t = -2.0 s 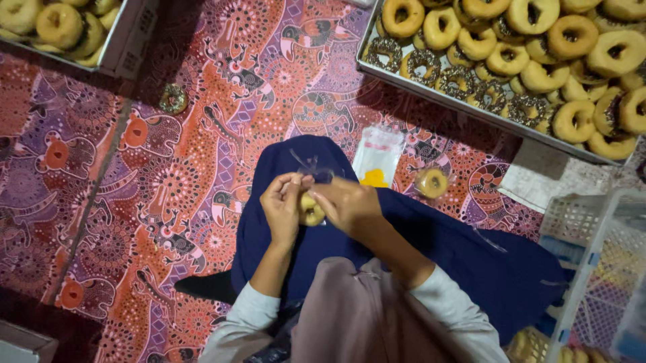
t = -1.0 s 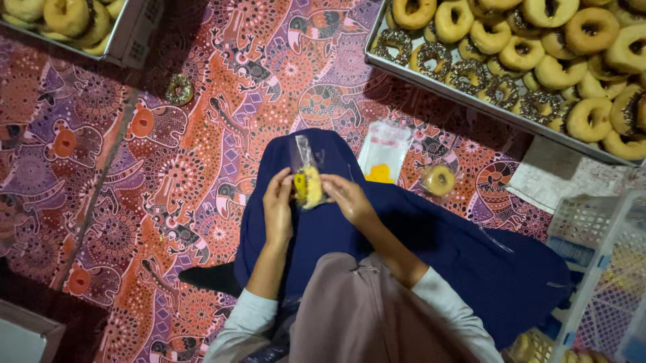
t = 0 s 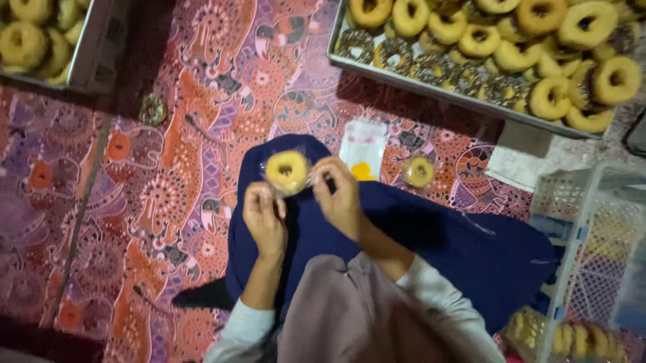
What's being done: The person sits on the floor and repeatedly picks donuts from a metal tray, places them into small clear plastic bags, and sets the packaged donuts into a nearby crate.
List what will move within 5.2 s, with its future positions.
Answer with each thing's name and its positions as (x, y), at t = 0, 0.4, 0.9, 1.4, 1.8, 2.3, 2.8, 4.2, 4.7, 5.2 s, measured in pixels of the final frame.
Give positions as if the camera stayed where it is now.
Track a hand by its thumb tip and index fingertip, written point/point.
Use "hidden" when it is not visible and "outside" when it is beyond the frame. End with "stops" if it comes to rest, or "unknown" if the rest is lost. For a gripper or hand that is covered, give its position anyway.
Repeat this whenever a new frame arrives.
bagged donut: (287, 171) (348, 182) (441, 154) (419, 168) (458, 175) (576, 311) hidden hidden hidden hidden
bagged donut: (419, 172) (419, 172) (425, 166) (417, 176) (454, 184) (582, 317) hidden hidden hidden hidden
clear plastic bag with yellow logo: hidden hidden hidden hidden hidden hidden (360, 147) (450, 121) (416, 88) (422, 123)
chocolate sprinkle donut: (616, 80) (616, 80) (616, 80) (616, 80) (616, 80) (616, 80) (616, 80) (616, 80) (628, 77) (419, 127)
left hand: (269, 192)/(274, 197) (337, 196)/(336, 196) (418, 154)/(417, 153) (393, 159)/(397, 165) (432, 174)/(434, 175) (313, 129)/(306, 129) (354, 166)/(356, 151) (456, 98)/(452, 76) (390, 66)/(418, 64) (391, 99)/(427, 92)
right hand: (320, 181)/(322, 182) (360, 184)/(361, 174) (439, 148)/(445, 137) (418, 172)/(424, 151) (451, 183)/(465, 152) (586, 305)/(623, 303) (579, 270)/(599, 259) (447, 152)/(439, 139) (614, 77)/outside (417, 144)/(447, 117)

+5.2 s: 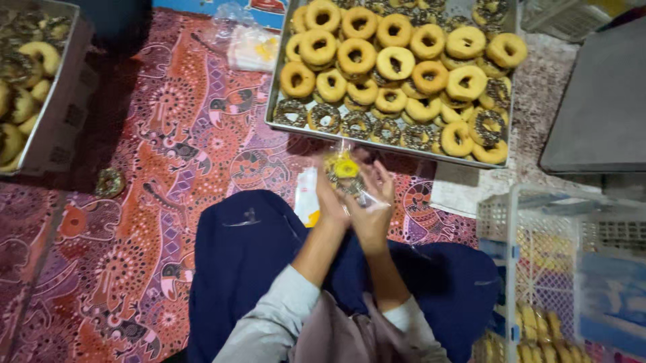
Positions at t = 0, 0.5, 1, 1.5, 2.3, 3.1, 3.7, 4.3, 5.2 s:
clear plastic bag with yellow logo: (346, 176) (281, 247) (261, 249) (249, 238) (239, 223) (363, 209) (365, 207) stops
chocolate sprinkle donut: (345, 179) (275, 256) (261, 250) (249, 244) (235, 223) (363, 209) (365, 207) stops
clear plastic bag with yellow logo: hidden hidden hidden hidden hidden (317, 202) (345, 187) (378, 154) (362, 139)
chocolate sprinkle donut: (489, 127) (489, 127) (489, 127) (489, 127) (489, 127) (489, 127) (489, 127) (489, 127) (365, 158)
left hand: (318, 159)/(348, 150) (269, 236)/(271, 230) (256, 243)/(258, 235) (231, 239)/(216, 227) (217, 249)/(223, 254) (316, 208)/(317, 200) (340, 175)/(341, 170) (364, 117)/(362, 115) (332, 138)/(360, 124)
right hand: (344, 195)/(363, 169) (290, 235)/(287, 228) (255, 246)/(241, 228) (266, 248)/(260, 235) (266, 228)/(270, 229) (357, 194)/(368, 180) (359, 192)/(357, 181) (440, 143)/(454, 145) (355, 173)/(375, 141)

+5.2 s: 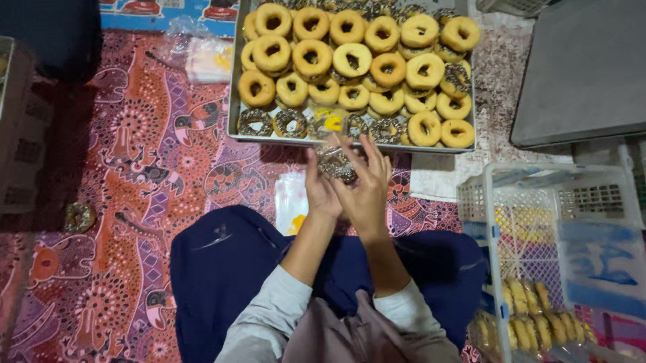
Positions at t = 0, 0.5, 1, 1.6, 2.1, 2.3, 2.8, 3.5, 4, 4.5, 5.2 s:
clear plastic bag with yellow logo: (332, 144) (302, 171) (314, 176) (317, 200) (330, 184) (328, 182) (342, 185) (319, 159) (273, 207) (243, 270) (223, 265)
chocolate sprinkle donut: (337, 163) (325, 197) (424, 126) (410, 131) (410, 131) (410, 131) (410, 131) (355, 186) (282, 222) (242, 277) (223, 272)
left hand: (302, 146)/(329, 129) (264, 142)/(275, 126) (286, 143)/(292, 145) (312, 192)/(302, 163) (316, 181)/(314, 175) (316, 181)/(315, 173) (325, 159)/(317, 148) (273, 143)/(293, 130) (298, 248)/(274, 219) (229, 255)/(233, 252) (204, 262)/(208, 250)
right hand: (329, 178)/(344, 146) (335, 214)/(321, 180) (413, 132)/(448, 111) (334, 195)/(328, 187) (336, 186)/(330, 177) (340, 208)/(339, 191) (378, 183)/(372, 180) (361, 204)/(372, 175) (292, 218)/(286, 191) (243, 269)/(244, 266) (273, 226)/(272, 212)

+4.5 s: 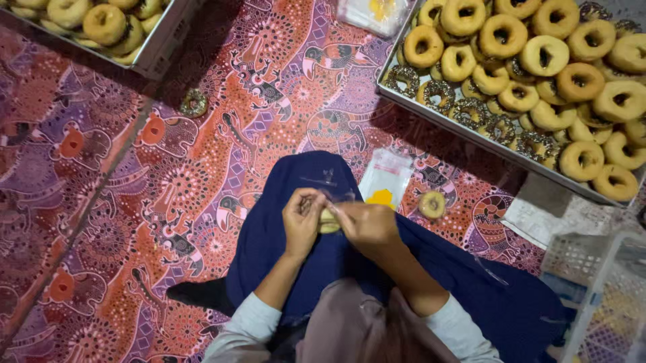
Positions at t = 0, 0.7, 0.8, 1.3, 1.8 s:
clear plastic bag with yellow logo: (328, 212) (317, 200) (334, 185) (314, 200) (328, 195)
chocolate sprinkle donut: (328, 219) (318, 207) (335, 192) (315, 209) (328, 196)
left hand: (317, 192)/(321, 190) (301, 189)/(308, 179) (315, 194)/(312, 181) (295, 190)/(300, 187) (315, 209)/(313, 216)
right hand: (333, 212)/(334, 209) (365, 183)/(368, 170) (337, 219)/(339, 184) (331, 190)/(326, 186) (353, 203)/(351, 203)

